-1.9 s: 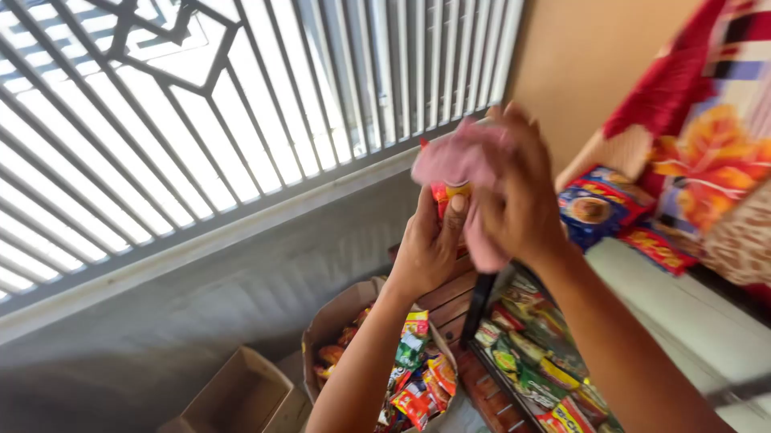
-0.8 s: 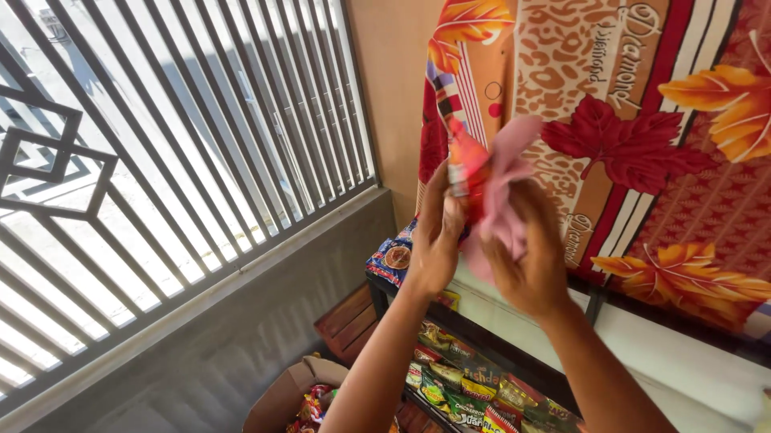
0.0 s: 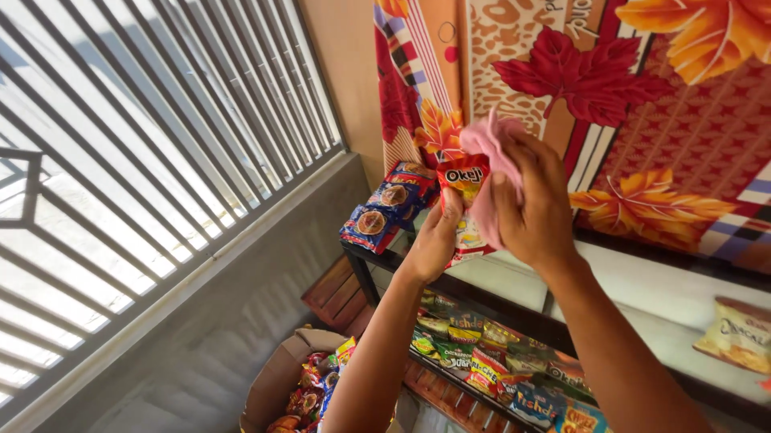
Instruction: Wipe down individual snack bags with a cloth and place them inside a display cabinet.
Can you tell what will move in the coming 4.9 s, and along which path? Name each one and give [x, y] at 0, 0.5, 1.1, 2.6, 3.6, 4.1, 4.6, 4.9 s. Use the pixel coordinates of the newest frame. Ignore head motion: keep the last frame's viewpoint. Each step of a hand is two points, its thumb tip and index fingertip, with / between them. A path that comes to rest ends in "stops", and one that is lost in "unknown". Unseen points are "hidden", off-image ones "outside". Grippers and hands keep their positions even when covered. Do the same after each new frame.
pink cloth: [494, 168] [498, 180] [525, 183] [548, 288] outside outside outside outside
red Okeji snack bag: [466, 202] [468, 172] [468, 156] [524, 203] outside outside outside outside
left hand: [448, 190]/[475, 188] [438, 167]/[476, 154] [459, 171]/[456, 153] [496, 218]/[511, 188] outside outside/[760, 406] outside outside
right hand: [500, 174]/[505, 138] [487, 201]/[500, 164] [505, 181]/[527, 168] [538, 256]/[563, 244] outside outside outside outside

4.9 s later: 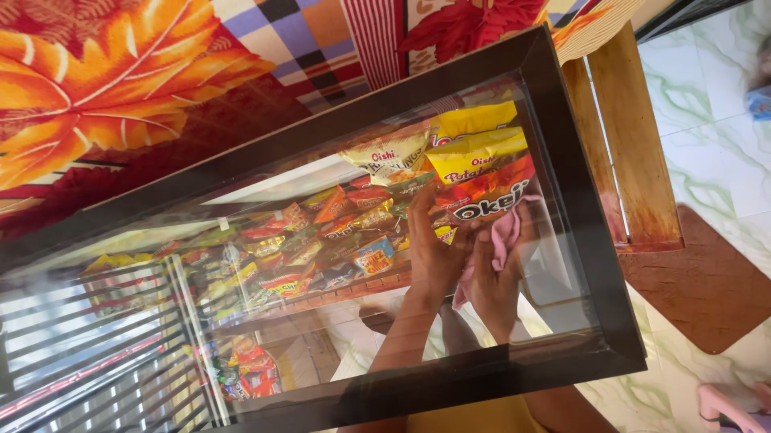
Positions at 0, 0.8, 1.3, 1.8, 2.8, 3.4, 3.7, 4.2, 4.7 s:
pink cloth: [501, 238] [496, 238] [498, 241] [485, 271] outside [232, 429] [231, 412] [235, 411] [189, 432]
red Okeji snack bag: hidden hidden hidden hidden [247, 401] [247, 401] [257, 393] [251, 398] outside
left hand: [478, 220]/[437, 182] [467, 221]/[431, 182] [470, 220]/[433, 190] [440, 264]/[420, 239] outside [235, 431]/[238, 426] [253, 398]/[260, 403] [247, 403]/[259, 403] outside
right hand: [482, 235]/[510, 199] [474, 229]/[506, 194] [481, 240]/[517, 222] [463, 296]/[481, 267] outside [228, 430]/[220, 413] [230, 413]/[218, 402] [236, 410]/[225, 400] outside/[184, 415]

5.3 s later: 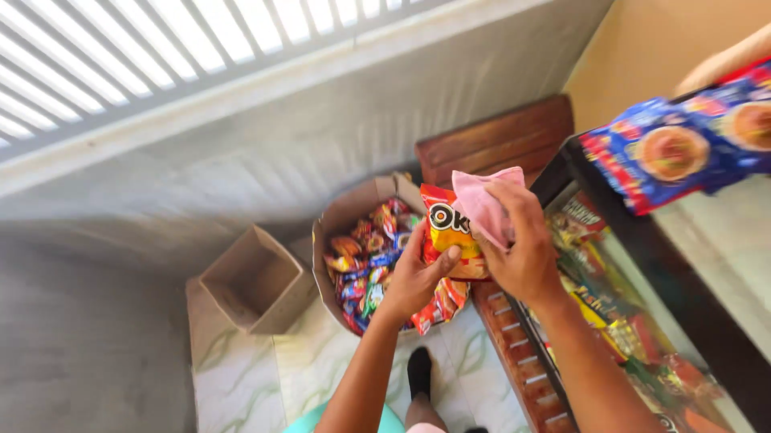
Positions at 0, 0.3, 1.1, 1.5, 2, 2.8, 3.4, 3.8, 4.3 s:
pink cloth: [484, 202] [722, 280] hidden hidden hidden hidden hidden outside hidden
red Okeji snack bag: [454, 231] [632, 153] hidden hidden hidden hidden hidden hidden hidden
left hand: [459, 251]/[452, 219] [603, 246]/[584, 166] unknown
right hand: [476, 222]/[493, 186] [640, 359]/[700, 294] unknown

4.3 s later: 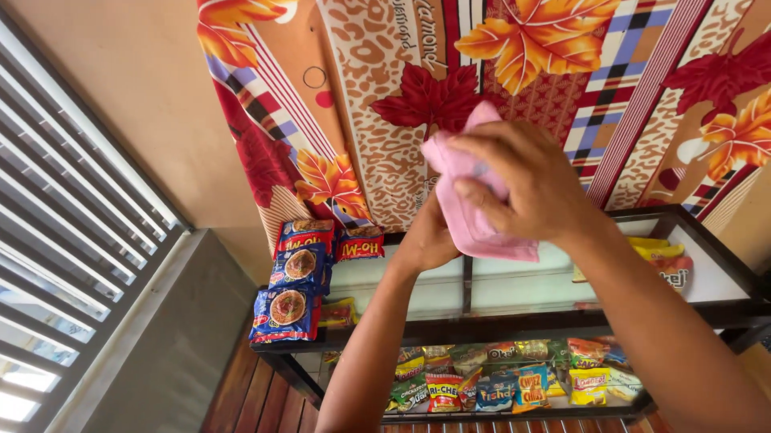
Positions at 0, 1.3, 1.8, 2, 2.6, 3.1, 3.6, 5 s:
pink cloth: [476, 192] outside [665, 366] [640, 334] [648, 332] [656, 325] [649, 335] outside
red Okeji snack bag: hidden [641, 399] [628, 347] [610, 302] [603, 286] [604, 278] [610, 279] [610, 279]
left hand: [492, 229]/[475, 179] [644, 419]/[632, 372] [622, 368]/[622, 352] [611, 331]/[591, 319] [611, 304]/[574, 281] [616, 302]/[588, 272] [611, 309]/[571, 279] outside
right hand: [458, 186]/[456, 145] outside/[666, 403] [653, 376]/[671, 359] [635, 333]/[644, 322] [651, 316]/[673, 316] [653, 308]/[675, 308] [645, 324]/[662, 326] outside

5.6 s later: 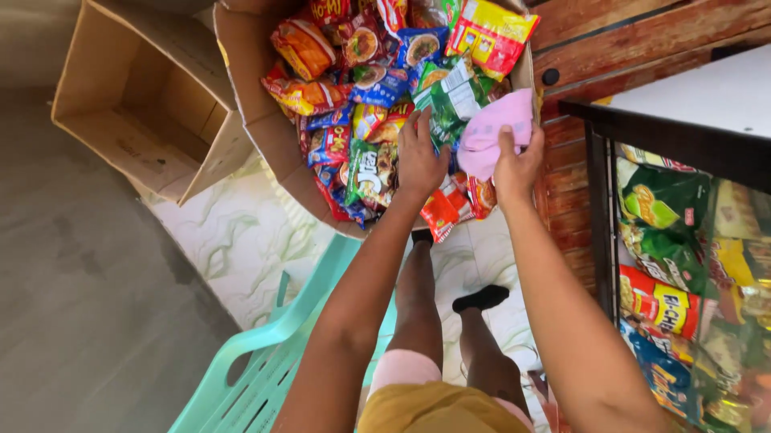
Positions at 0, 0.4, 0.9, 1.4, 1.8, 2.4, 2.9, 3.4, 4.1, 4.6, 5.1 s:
pink cloth: [494, 132] [443, 118] [578, 224] hidden hidden hidden hidden hidden hidden hidden hidden
green Chicharron snack bag: [454, 96] [429, 89] [440, 171] hidden hidden hidden hidden hidden hidden hidden hidden
left hand: [447, 145]/[429, 104] [431, 132]/[400, 85] [447, 199]/[437, 173] unknown
right hand: [504, 127]/[525, 117] [452, 119]/[456, 107] [625, 246]/[624, 187] unknown

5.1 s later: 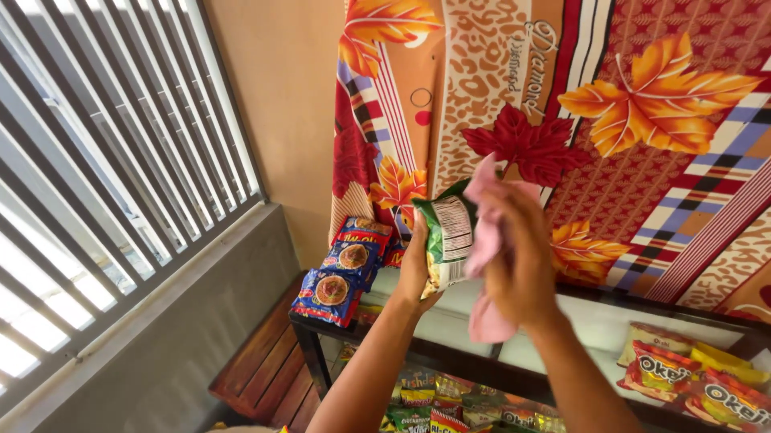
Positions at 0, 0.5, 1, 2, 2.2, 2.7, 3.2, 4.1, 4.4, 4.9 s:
pink cloth: [492, 241] [523, 303] outside outside outside outside outside outside outside outside
green Chicharron snack bag: [447, 238] [498, 237] outside outside outside outside outside outside outside hidden
left hand: [418, 219]/[452, 212] [475, 226]/[482, 188] [628, 412]/[615, 353] outside outside/[690, 422] outside/[684, 410] outside/[683, 412] outside outside outside
right hand: [490, 233]/[494, 186] [522, 261]/[530, 212] outside/[690, 390] outside outside outside outside outside outside outside

